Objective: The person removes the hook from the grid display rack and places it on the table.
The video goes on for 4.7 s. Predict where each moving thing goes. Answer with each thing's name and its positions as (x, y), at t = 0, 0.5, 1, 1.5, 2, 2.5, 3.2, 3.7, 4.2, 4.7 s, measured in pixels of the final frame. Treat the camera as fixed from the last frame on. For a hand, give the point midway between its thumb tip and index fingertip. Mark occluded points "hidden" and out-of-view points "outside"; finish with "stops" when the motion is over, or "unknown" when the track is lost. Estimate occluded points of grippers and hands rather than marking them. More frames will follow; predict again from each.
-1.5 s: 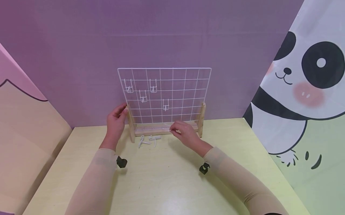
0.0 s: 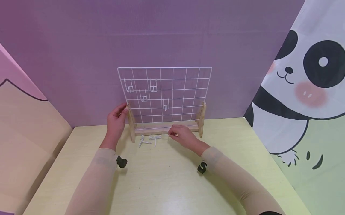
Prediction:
right hand: (165, 135) (164, 136) (164, 137) (163, 138) (163, 139) (163, 140) (163, 139) (162, 134) (164, 122) (163, 114)

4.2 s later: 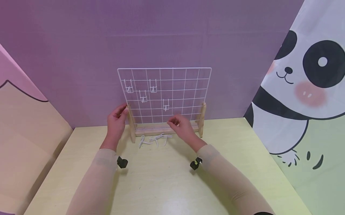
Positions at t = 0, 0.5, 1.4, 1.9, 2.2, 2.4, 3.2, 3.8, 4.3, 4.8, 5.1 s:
white wire hook: (166, 106) (166, 106) (166, 106) (165, 105) (165, 103) (166, 103) (168, 105) (172, 111) (178, 115) (180, 116) (181, 119)
right hand: (164, 123) (163, 115) (159, 111) (160, 110) (161, 107) (161, 106) (165, 108) (170, 113) (175, 116) (178, 118) (178, 121)

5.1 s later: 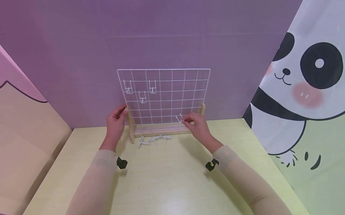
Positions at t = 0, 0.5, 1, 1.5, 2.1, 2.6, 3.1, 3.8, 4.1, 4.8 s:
white wire hook: (180, 119) (180, 122) (180, 126) (179, 130) (176, 133) (176, 135) stops
right hand: (177, 121) (177, 125) (177, 129) (176, 131) (175, 134) (176, 135) (175, 136) (174, 139) stops

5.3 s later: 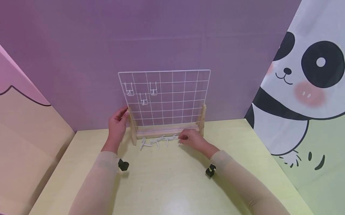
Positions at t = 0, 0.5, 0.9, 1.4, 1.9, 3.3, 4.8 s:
white wire hook: (154, 90) (154, 90) (154, 90) (154, 90) (154, 90) (153, 91) (158, 97)
right hand: (174, 140) (171, 131) (165, 119) (156, 104) (150, 96) (146, 94) (155, 100)

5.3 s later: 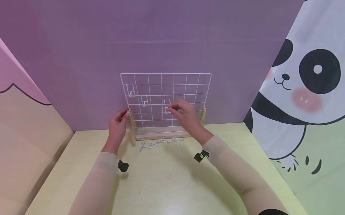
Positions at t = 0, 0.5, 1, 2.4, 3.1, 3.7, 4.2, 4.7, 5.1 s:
white wire hook: (168, 107) (175, 113) (181, 118) (189, 127) (189, 131) (189, 135) (189, 137) stops
right hand: (164, 109) (170, 115) (176, 120) (185, 130) (187, 133) (188, 134) (188, 136) (187, 139) (187, 140)

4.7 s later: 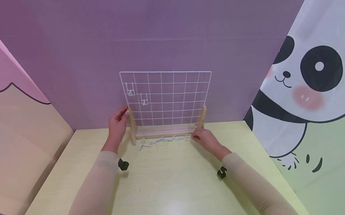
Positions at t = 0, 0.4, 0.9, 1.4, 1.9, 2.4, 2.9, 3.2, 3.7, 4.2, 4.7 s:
right hand: (187, 138) (187, 139) (187, 141) (187, 142) (185, 140) (176, 128) (154, 113) (146, 106) (140, 104) stops

